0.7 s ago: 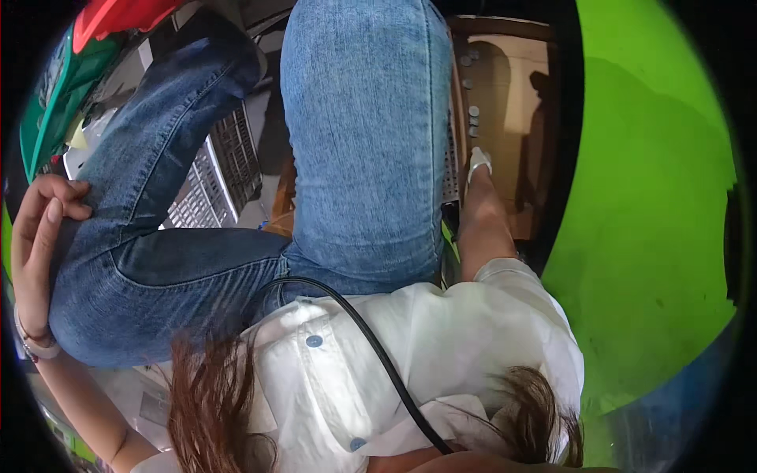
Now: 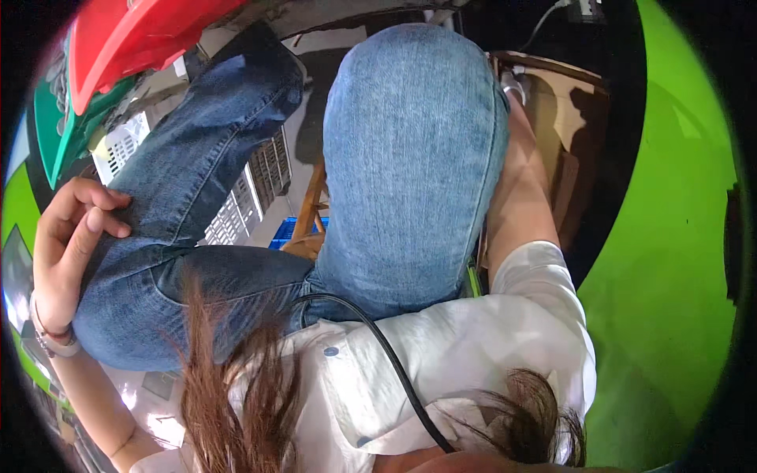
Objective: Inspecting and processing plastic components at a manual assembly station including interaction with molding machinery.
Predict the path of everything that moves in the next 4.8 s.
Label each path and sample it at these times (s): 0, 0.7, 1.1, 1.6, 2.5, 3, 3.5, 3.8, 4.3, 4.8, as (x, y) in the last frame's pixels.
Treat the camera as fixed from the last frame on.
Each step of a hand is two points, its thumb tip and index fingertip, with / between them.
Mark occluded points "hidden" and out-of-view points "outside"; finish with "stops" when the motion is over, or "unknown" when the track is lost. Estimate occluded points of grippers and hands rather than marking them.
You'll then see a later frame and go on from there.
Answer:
left hand: (99, 212)/(108, 204) (102, 208)/(108, 206) (98, 207)/(105, 207) (99, 201)/(107, 204) (98, 197)/(107, 199) (95, 196)/(106, 201) (94, 196)/(106, 203) (92, 197)/(105, 200) stops
right hand: (508, 72)/(511, 75) (504, 57)/(513, 59) (500, 66)/(509, 69) (503, 68)/(502, 80) (518, 90)/(519, 91) (502, 99)/(500, 105) (504, 98)/(499, 103) (499, 98)/(504, 96) (516, 129)/(511, 130) (501, 119)/(503, 119)

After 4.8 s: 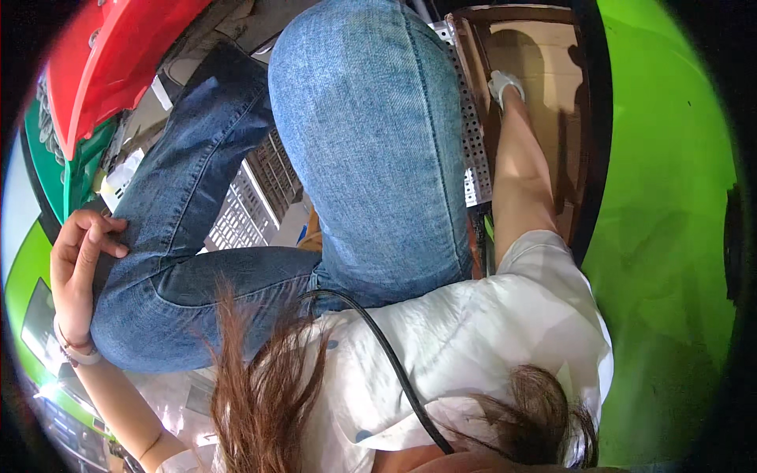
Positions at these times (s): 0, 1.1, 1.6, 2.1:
small gray plastic cap: (494, 76) (489, 45) stops
right hand: (491, 82)/(494, 82) (495, 76)/(503, 76) (488, 75)/(501, 70) (487, 53)/(491, 50)

